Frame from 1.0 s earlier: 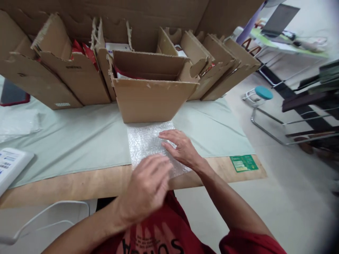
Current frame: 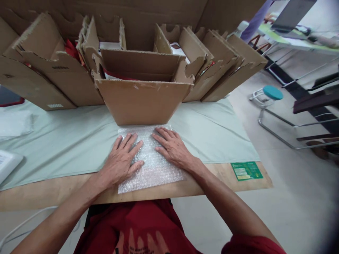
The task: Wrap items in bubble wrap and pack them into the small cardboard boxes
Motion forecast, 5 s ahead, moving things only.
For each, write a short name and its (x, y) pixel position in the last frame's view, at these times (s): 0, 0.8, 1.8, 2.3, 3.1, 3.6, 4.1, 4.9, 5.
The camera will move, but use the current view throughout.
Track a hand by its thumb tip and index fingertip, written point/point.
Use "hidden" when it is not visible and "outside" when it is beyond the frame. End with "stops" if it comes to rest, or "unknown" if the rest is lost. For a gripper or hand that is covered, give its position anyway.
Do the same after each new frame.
small bubble wrap sheet: (149, 159) (148, 161) (152, 148) (148, 163) (143, 164) (143, 158) (142, 154) (140, 153) (140, 150)
left hand: (141, 161)/(141, 143) (119, 173)/(124, 172) (126, 150)/(121, 150) (131, 170)/(123, 160) (132, 198)/(133, 193) (134, 176)/(138, 173) (134, 169)/(134, 159) (133, 159)/(131, 148) (131, 161)/(126, 150)
right hand: (155, 147)/(152, 136) (178, 173)/(174, 164) (172, 146)/(174, 137) (169, 143)/(166, 139) (157, 189)/(146, 187) (157, 178)/(153, 167) (156, 177)/(149, 169) (153, 165)/(147, 156) (153, 161)/(148, 153)

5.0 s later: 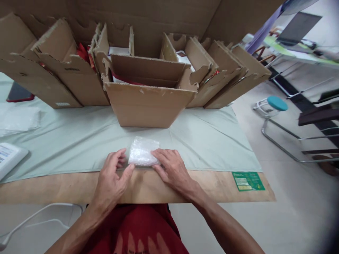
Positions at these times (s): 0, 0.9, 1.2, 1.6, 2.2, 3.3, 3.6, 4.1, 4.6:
small bubble wrap sheet: (143, 152) (143, 167) (166, 153) (185, 35) (161, 68) (148, 84) (148, 75) (147, 84) (117, 89)
cardboard box with red-edged packets: (148, 96) (148, 96) (148, 96) (148, 96) (148, 96) (148, 96) (148, 96) (152, 96) (120, 101)
left hand: (133, 162)/(128, 151) (151, 171)/(137, 146) (146, 146)/(128, 111) (133, 106)/(137, 86) (135, 77)/(131, 72) (138, 80)/(138, 75) (124, 90)/(100, 58) (130, 96)/(125, 86) unknown
right hand: (155, 164)/(150, 155) (153, 185)/(154, 153) (178, 164)/(172, 152) (199, 65)/(192, 54) (171, 78)/(172, 79) (160, 85)/(156, 91) (189, 64)/(180, 67) (171, 109)/(174, 100) (160, 131)/(167, 108)

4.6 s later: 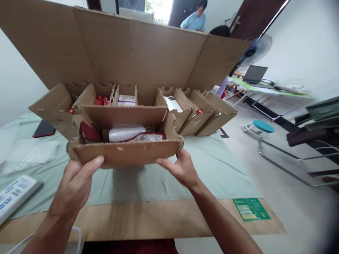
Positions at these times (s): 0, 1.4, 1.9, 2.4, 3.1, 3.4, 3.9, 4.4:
small bubble wrap sheet: (126, 133) (153, 149) (161, 134) (163, 129) (154, 114) (152, 105) stops
cardboard box with red-edged packets: (127, 141) (155, 165) (161, 142) (161, 136) (151, 120) (148, 112) (145, 106) (145, 106)
right hand: (156, 163)/(161, 144) (181, 182)/(175, 165) (170, 167)/(174, 156) (168, 161)/(174, 152) (150, 152)/(145, 139) (148, 141)/(146, 127) (141, 140)/(137, 127) (126, 117)/(124, 104)

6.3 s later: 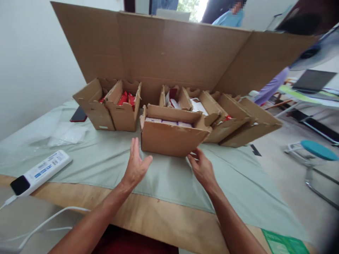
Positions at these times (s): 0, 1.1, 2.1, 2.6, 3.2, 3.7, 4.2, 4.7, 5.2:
wide bubble wrap sheet: (70, 133) (70, 133) (69, 110) (141, 161) (155, 169) (156, 168) (160, 172) (161, 183) (155, 181)
left hand: (147, 158)/(138, 139) (130, 182)/(135, 170) (127, 178)/(130, 166) (105, 167)/(104, 157) (129, 170)/(128, 161) (126, 169)/(128, 160) (123, 173)/(125, 176) (138, 184)/(142, 182) (150, 182)/(155, 172)
right hand: (190, 156)/(190, 149) (91, 132)/(78, 130) (79, 116)/(74, 107) (170, 168)/(170, 165) (183, 175)/(182, 165) (187, 171)/(186, 174) (195, 177)/(192, 182) (186, 178)/(182, 174) (167, 178)/(162, 164)

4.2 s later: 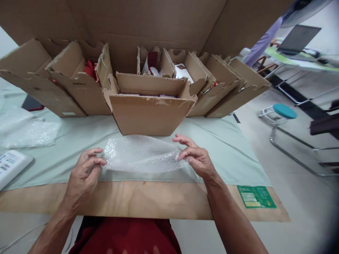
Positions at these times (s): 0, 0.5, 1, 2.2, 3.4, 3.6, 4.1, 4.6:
wide bubble wrap sheet: (144, 155) (146, 165) (141, 164) (141, 164) (140, 164) (143, 167) (147, 162) (146, 165)
left hand: (100, 163)/(105, 166) (118, 172)/(125, 168) (135, 166)/(140, 154) (138, 166)/(140, 150) (108, 184)/(117, 175) (111, 173)/(112, 171) (117, 158)/(116, 149) (117, 159)/(111, 164)
right hand: (181, 154)/(178, 159) (172, 156)/(168, 152) (153, 159)/(147, 146) (157, 162)/(154, 150) (176, 182)/(172, 182) (175, 192)/(173, 166) (179, 170)/(177, 157) (176, 161)/(178, 163)

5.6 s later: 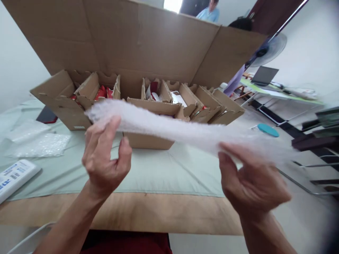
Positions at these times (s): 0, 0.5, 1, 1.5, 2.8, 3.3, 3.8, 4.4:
cardboard box with white and purple cartons: (150, 127) (150, 127) (150, 127) (150, 127) (153, 129) (130, 134) (120, 136) (109, 134)
wide bubble wrap sheet: (177, 130) (156, 110) (155, 115) (145, 113) (152, 119) (130, 124) (118, 127) (107, 129)
left hand: (124, 139)/(122, 113) (136, 107)/(125, 119) (140, 111)/(131, 118) (125, 107)/(120, 102) (124, 121)/(125, 112) (89, 140)/(84, 117) (83, 156)/(66, 132) (118, 178)/(86, 154)
right hand: (219, 153)/(221, 142) (179, 115)/(175, 117) (175, 116)/(173, 116) (152, 118)/(144, 123) (179, 134)/(177, 124) (173, 144)/(174, 128) (162, 139)/(162, 124) (140, 112)/(139, 105)

